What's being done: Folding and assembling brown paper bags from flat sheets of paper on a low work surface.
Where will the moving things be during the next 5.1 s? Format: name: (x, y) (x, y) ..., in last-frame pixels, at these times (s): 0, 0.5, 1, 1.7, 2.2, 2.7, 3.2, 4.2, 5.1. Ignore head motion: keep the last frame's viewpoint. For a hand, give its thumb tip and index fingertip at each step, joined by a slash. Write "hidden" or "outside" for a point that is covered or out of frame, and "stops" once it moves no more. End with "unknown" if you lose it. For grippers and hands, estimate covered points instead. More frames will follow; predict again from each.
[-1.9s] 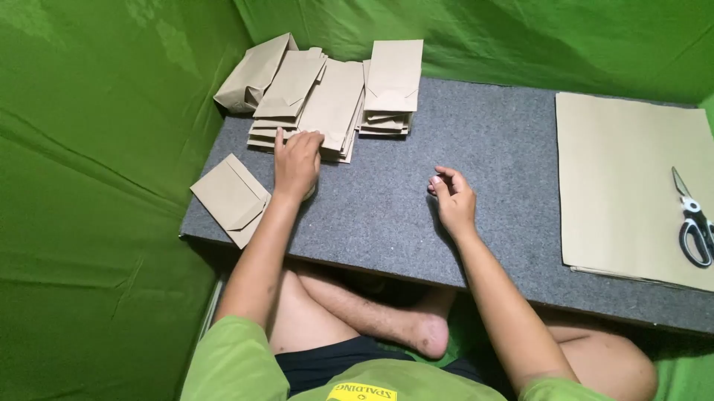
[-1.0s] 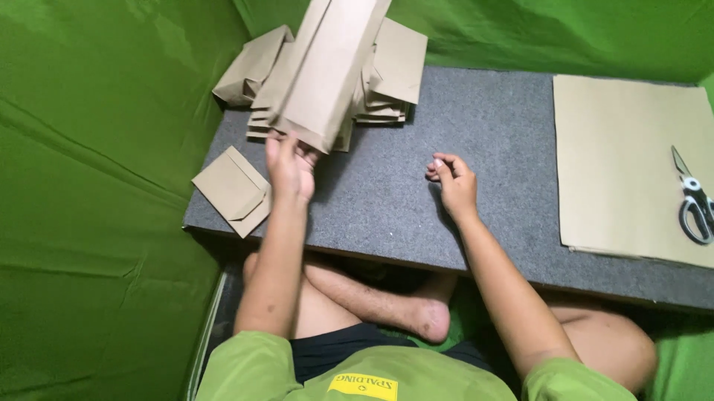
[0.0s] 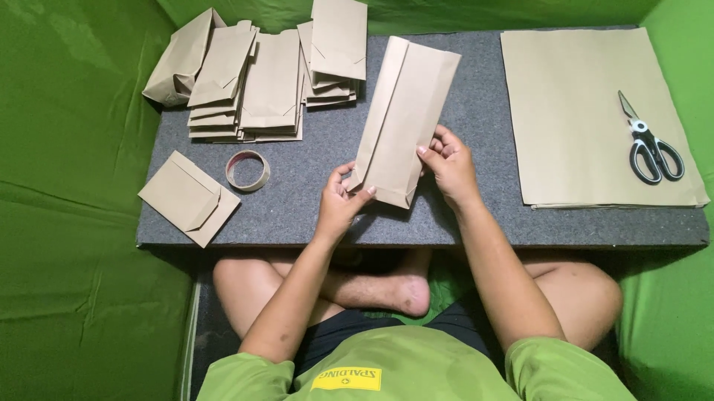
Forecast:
brown paper bag with folded side flaps: (404, 120) (389, 127) (399, 121) (395, 133) (400, 116) (374, 158) (368, 166) (378, 163) (380, 164)
left hand: (372, 189)/(355, 162) (336, 169)/(346, 162) (353, 183)/(355, 172) (350, 177)/(361, 185) (373, 187)/(354, 162) (366, 188)/(347, 168) (383, 201)/(360, 179) (406, 212)/(370, 177) (406, 202)/(382, 171)
right hand: (420, 149)/(426, 124) (414, 182)/(429, 133) (424, 181)/(429, 141) (426, 171)/(431, 144) (415, 180)/(425, 153) (388, 213)/(389, 177) (401, 195)/(401, 178) (406, 179)/(418, 156) (395, 124)/(413, 101)

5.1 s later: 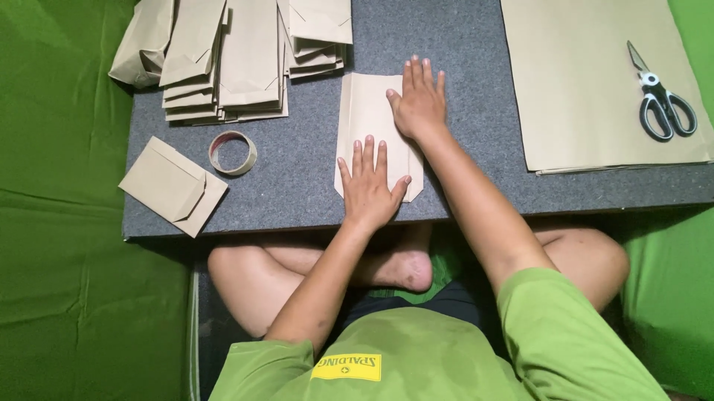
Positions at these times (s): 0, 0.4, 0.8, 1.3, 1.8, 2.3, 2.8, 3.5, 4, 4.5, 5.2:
brown paper bag with folded side flaps: (377, 136) (379, 135) (379, 136) (381, 134) (379, 130) (381, 133) (378, 137) (380, 133) (381, 134) (376, 133) (396, 152)
left hand: (406, 176)/(380, 143) (403, 181)/(383, 146) (404, 176)/(381, 144) (399, 183)/(382, 148) (404, 174)/(379, 140) (406, 176)/(380, 142) (399, 184)/(381, 147) (408, 175)/(380, 146) (393, 185)/(378, 144) (403, 172)/(374, 140) (399, 200)/(391, 167)
right hand: (392, 90)/(411, 63) (382, 131)/(401, 104) (386, 100)/(412, 79) (375, 137)/(400, 116) (386, 85)/(420, 68) (383, 107)/(409, 84) (392, 151)/(403, 131) (404, 92)/(413, 72) (382, 148)/(401, 124) (387, 62)/(410, 53) (416, 203)/(418, 193)

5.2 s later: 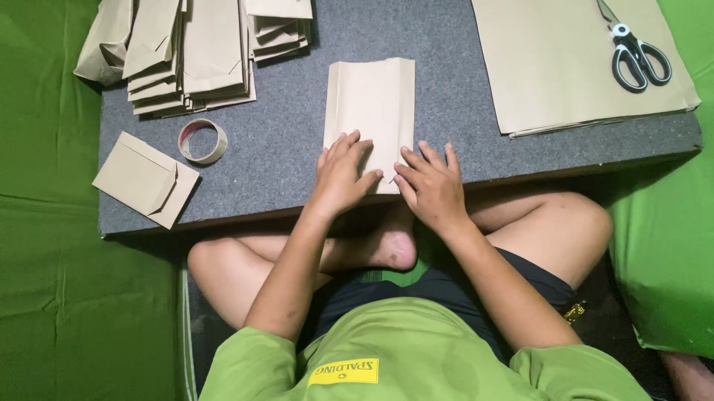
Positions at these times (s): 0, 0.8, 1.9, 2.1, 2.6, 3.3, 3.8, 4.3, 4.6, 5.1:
brown paper bag with folded side flaps: (369, 126) (383, 105) (399, 131) (390, 130) (392, 137) (394, 141) (365, 155) (359, 166) (342, 153) (341, 146)
left hand: (378, 176)/(367, 143) (366, 174)/(359, 165) (345, 160)/(339, 141) (334, 158)/(329, 140) (322, 146)/(319, 119) (324, 142)/(321, 132) (302, 115)/(306, 113) (319, 132)/(307, 116) (324, 96)/(316, 84) (344, 94)/(341, 69)
right hand: (395, 176)/(396, 167) (402, 164)/(398, 158) (397, 119)/(391, 104) (431, 90)/(430, 73) (411, 99)/(401, 78) (422, 93)/(419, 89) (412, 127)/(409, 124) (405, 152)/(399, 150) (388, 166)/(382, 156) (384, 187)/(375, 164)

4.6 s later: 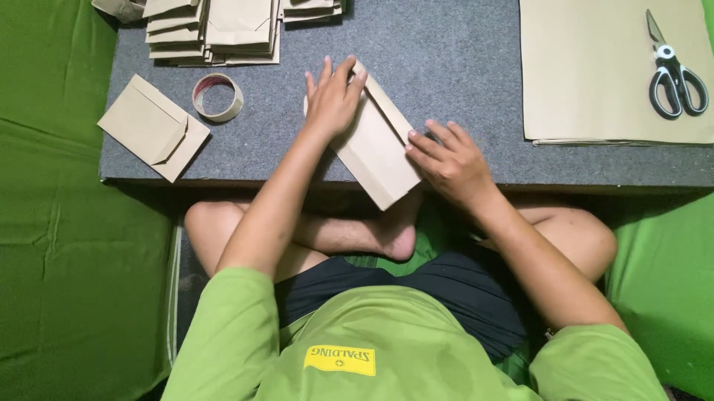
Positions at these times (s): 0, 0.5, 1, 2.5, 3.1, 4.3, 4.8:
brown paper bag with folded side flaps: (368, 136) (368, 129) (367, 125) (367, 111) stops
left hand: (361, 73)/(352, 59) (380, 75)/(382, 48) (386, 71)/(384, 43) (395, 64)/(390, 51) (396, 102)/(397, 45) (399, 109)/(396, 39) (401, 112)/(397, 47)
right hand: (414, 158)/(410, 146) (406, 179)/(401, 153) (406, 182)/(400, 156) (397, 162)/(402, 164) (396, 65)/(401, 34) (402, 146)/(408, 126) (411, 188)/(412, 162)

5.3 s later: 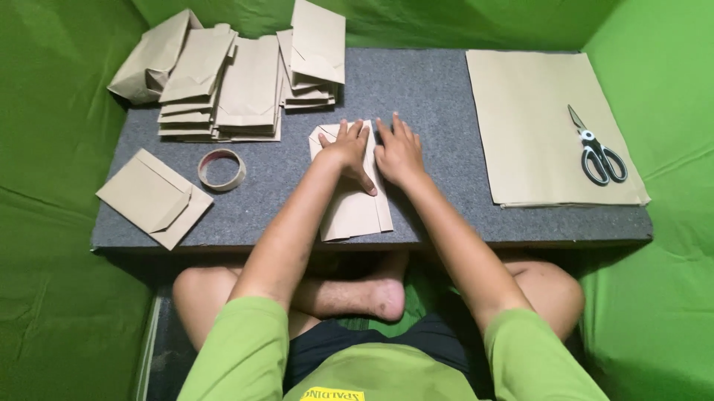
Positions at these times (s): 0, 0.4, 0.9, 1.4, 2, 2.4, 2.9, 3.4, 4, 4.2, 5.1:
brown paper bag with folded side flaps: (350, 180) (351, 180) (354, 185) (352, 182) (352, 184) (353, 186) (353, 184) (350, 185) (351, 184) (358, 196) (331, 193)
left hand: (375, 198)/(366, 131) (374, 197)/(367, 131) (379, 203)/(369, 134) (376, 201)/(367, 132) (377, 202)/(367, 133) (378, 205)/(368, 136) (378, 201)/(367, 133) (374, 203)/(366, 135) (374, 203)/(367, 135) (390, 201)/(389, 154) (375, 227)/(370, 207)
right hand: (380, 149)/(378, 123) (378, 156)/(375, 141) (402, 260)/(395, 236) (385, 147)/(379, 126) (385, 179)/(380, 163) (410, 260)/(395, 236) (384, 161)/(390, 127) (379, 192)/(373, 170) (396, 256)/(389, 239) (418, 196)/(409, 179) (393, 201)/(403, 205)

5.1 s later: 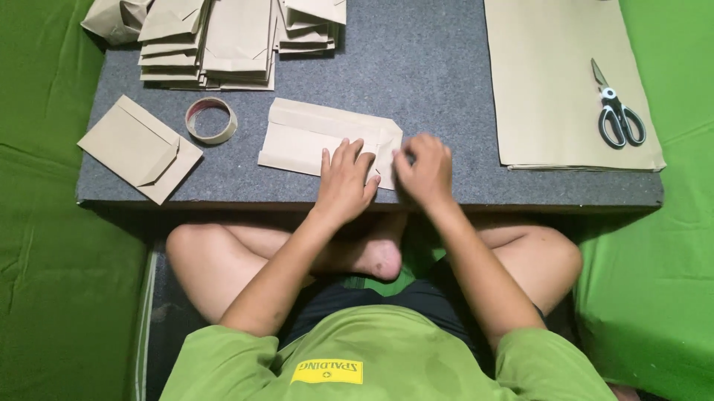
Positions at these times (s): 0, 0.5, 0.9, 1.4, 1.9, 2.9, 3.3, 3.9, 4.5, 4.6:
brown paper bag with folded side flaps: (330, 141) (329, 143) (355, 119) (412, 129) (407, 143) (402, 140) stops
left hand: (376, 178)/(370, 157) (377, 172)/(376, 145) (380, 168)/(386, 153) (363, 158)/(357, 158) (336, 179)/(340, 154) (342, 146)/(340, 149) (341, 151)/(336, 149) (343, 150)/(336, 146) (343, 155)/(340, 146) (341, 158)/(340, 145)
right hand: (395, 152)/(404, 157) (393, 134)/(393, 119) (415, 149)/(418, 140) (431, 156)/(425, 146) (390, 170)/(391, 171) (395, 159)/(402, 165) (392, 159)/(404, 164) (431, 158)/(452, 167) (427, 162)/(448, 171) (427, 162)/(447, 171)

